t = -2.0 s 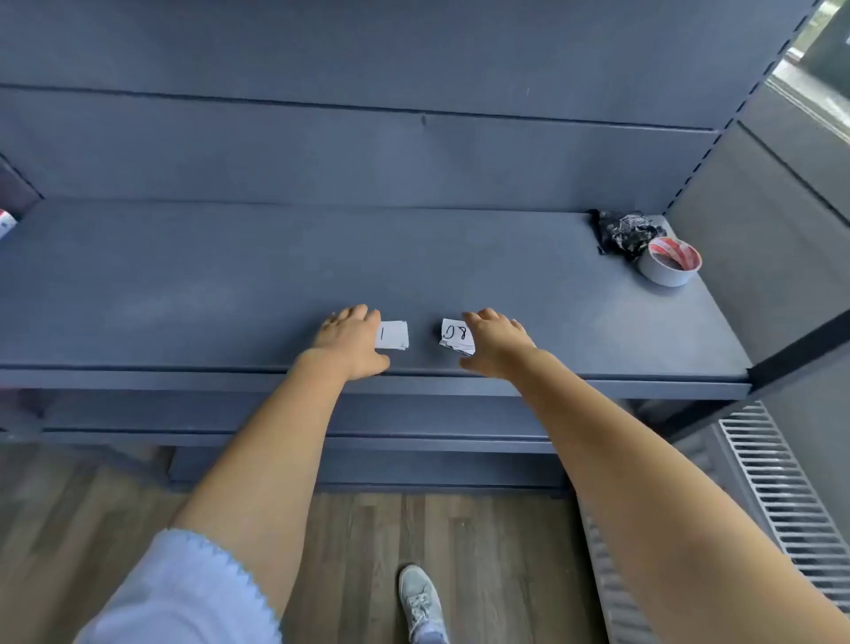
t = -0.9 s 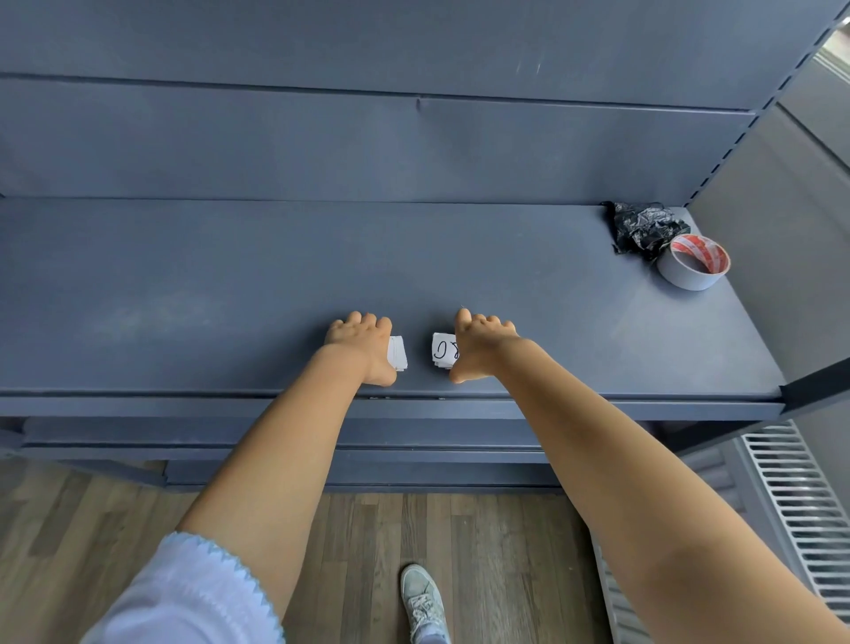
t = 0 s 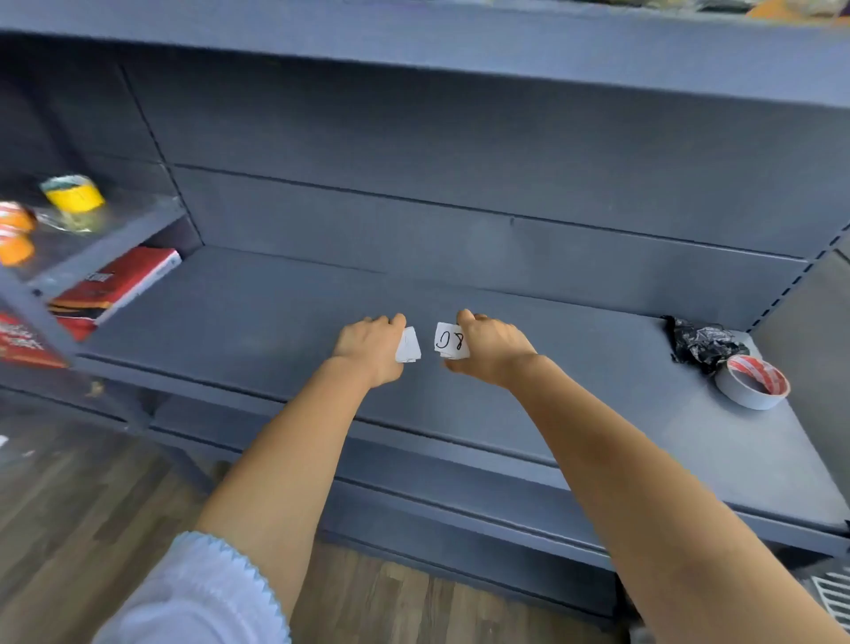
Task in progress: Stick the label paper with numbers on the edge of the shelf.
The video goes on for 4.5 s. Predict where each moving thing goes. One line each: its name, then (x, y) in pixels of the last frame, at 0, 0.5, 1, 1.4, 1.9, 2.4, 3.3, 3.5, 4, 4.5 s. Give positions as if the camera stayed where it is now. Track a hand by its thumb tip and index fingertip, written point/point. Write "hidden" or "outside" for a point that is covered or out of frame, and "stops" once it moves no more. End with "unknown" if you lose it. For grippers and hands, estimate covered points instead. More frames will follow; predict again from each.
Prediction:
stack of white number labels: (408, 345) (59, 367) outside outside outside outside outside outside outside outside
stack of number labels topped with 08: (452, 341) (143, 334) outside outside outside outside outside outside outside outside
left hand: (390, 352)/(390, 325) (47, 390)/(14, 345) outside outside outside outside outside outside outside outside
right hand: (446, 357)/(464, 327) (146, 365)/(166, 318) outside outside outside outside outside outside outside outside

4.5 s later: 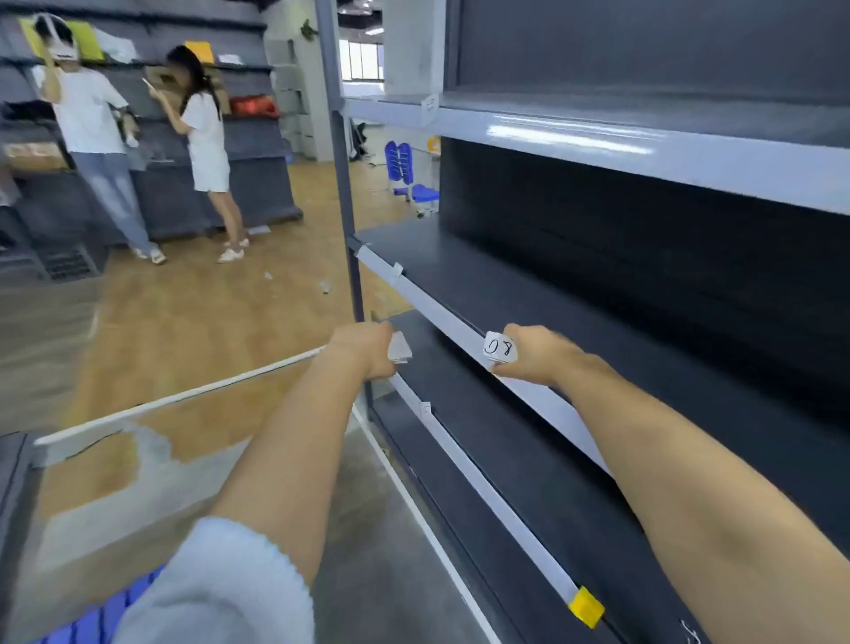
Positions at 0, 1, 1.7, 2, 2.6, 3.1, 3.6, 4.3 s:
stack of white number labels: (398, 349) (529, 303) (496, 278) (501, 279) (467, 277) stops
stack of number labels topped with 08: (499, 348) (569, 342) (556, 335) (558, 341) (562, 348) stops
white paper label 01: hidden hidden hidden hidden (511, 312) (508, 311) (511, 309) (460, 250)
left hand: (388, 359)/(385, 339) (525, 335)/(534, 327) (509, 318)/(519, 313) (521, 322)/(534, 314) (508, 273)/(512, 272) (475, 283)/(477, 282) (477, 292)/(488, 275) (455, 280)/(469, 272)
right hand: (493, 365)/(514, 351) (561, 360)/(576, 353) (545, 348)/(566, 347) (544, 346)/(575, 341) (538, 296)/(563, 297) (503, 314)/(528, 310) (505, 314)/(527, 306) (462, 261)/(469, 244)

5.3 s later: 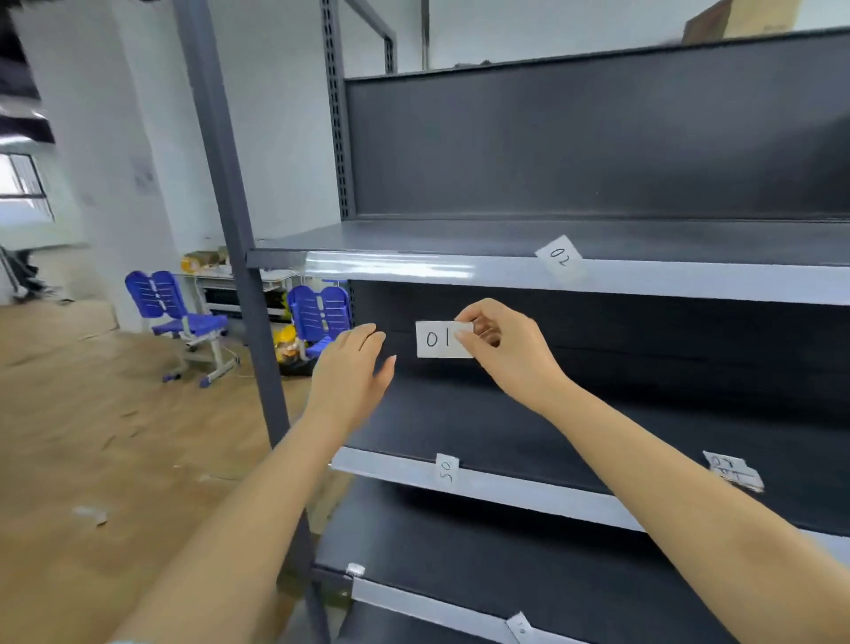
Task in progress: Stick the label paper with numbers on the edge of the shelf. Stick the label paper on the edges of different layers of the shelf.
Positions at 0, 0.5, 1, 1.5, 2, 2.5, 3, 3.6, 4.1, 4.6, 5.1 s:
white paper label 01: (444, 339) (376, 293) (392, 252) (375, 248) (370, 244) (358, 229) (364, 226) (368, 259) (367, 264) stops
left hand: (383, 377)/(377, 353) (342, 324)/(337, 299) (368, 284)/(363, 250) (359, 279)/(351, 243) (356, 290)/(345, 258) (357, 286)/(343, 260) (357, 286)/(342, 260) (357, 289)/(343, 259) (357, 289)/(343, 251) (358, 276)/(346, 248) (410, 315)/(399, 274)
right hand: (460, 328)/(456, 326) (389, 283)/(388, 279) (404, 242)/(403, 238) (387, 237)/(387, 233) (383, 233)/(382, 230) (372, 227)/(373, 225) (380, 225)/(379, 229) (380, 245)/(379, 249) (386, 252)/(377, 251) (390, 255)/(385, 261) (477, 289)/(480, 270)

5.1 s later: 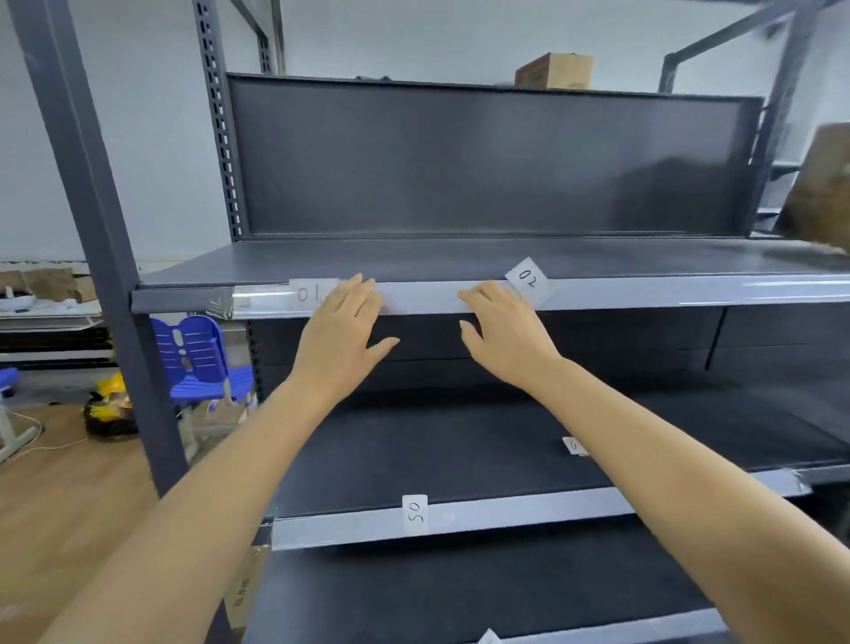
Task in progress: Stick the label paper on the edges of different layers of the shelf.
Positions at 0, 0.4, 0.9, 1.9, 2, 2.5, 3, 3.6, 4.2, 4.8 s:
white paper label 02: (530, 281) (530, 281) (530, 281) (531, 283) (532, 283) (531, 269) (540, 249) (527, 277) (524, 293) (526, 294)
left hand: (383, 351)/(366, 305) (473, 363)/(468, 323) (499, 343)/(495, 301) (494, 320)/(482, 283) (495, 319)/(484, 285) stops
right hand: (467, 317)/(462, 296) (564, 326)/(559, 304) (588, 297)/(573, 271) (536, 274)/(534, 278) (537, 270)/(532, 274) (546, 254)/(539, 265) (555, 246)/(550, 243) (548, 266)/(533, 270) (572, 272)/(533, 280) (565, 296)/(536, 281)

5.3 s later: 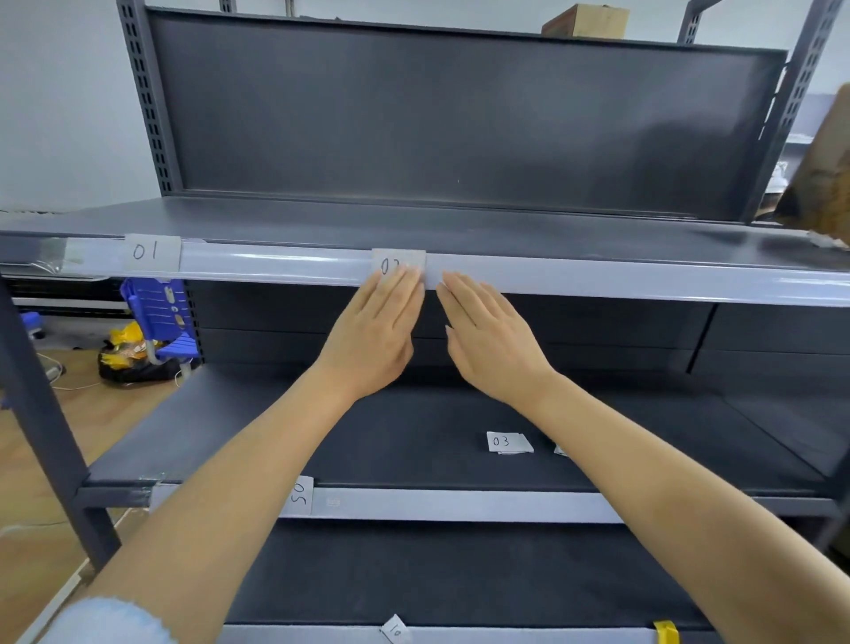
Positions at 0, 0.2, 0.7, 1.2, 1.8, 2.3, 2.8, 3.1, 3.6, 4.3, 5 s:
white paper label 03: (506, 442) (506, 442) (506, 442) (505, 437) (504, 435) (560, 424) (646, 366) (660, 312) (647, 268) (623, 222) (596, 226)
left hand: (397, 329)/(413, 282) (435, 392)/(447, 347) (508, 470)/(500, 430) (476, 433)/(467, 413) (466, 415)/(458, 400) (512, 420)/(503, 409) (596, 392)/(599, 374) (599, 305)/(589, 272) (605, 296)/(581, 247) (598, 300)/(579, 266) (603, 298)/(579, 269)
right hand: (458, 343)/(449, 299) (501, 414)/(496, 367) (558, 471)/(561, 450) (512, 446)/(518, 432) (496, 437)/(508, 430) (558, 429)/(558, 404) (665, 380)/(659, 336) (682, 339)/(694, 303) (675, 281)/(681, 237) (686, 224)/(678, 210) (665, 226)/(650, 222)

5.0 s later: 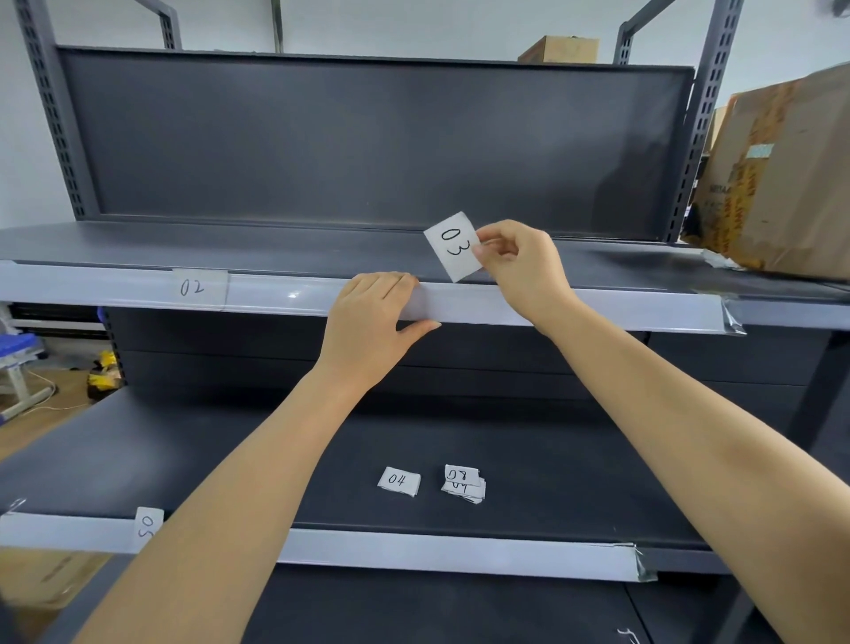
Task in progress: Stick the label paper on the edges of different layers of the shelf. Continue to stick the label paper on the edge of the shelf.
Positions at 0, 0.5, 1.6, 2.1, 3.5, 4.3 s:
white paper label 03: (456, 246) (449, 278) (449, 300) stops
white paper label 04: (400, 479) (400, 479) (400, 479) (400, 479) (397, 475) (482, 456)
left hand: (429, 321)/(403, 291) (434, 315)/(405, 288) (434, 314)/(405, 281) (431, 315)/(405, 275) (355, 453)/(350, 445) (443, 454)/(433, 441)
right hand: (481, 244)/(469, 240) (476, 267)/(456, 272) (450, 321)/(449, 279) (462, 338)/(466, 288) (390, 484)/(406, 471) (477, 468)/(480, 435)

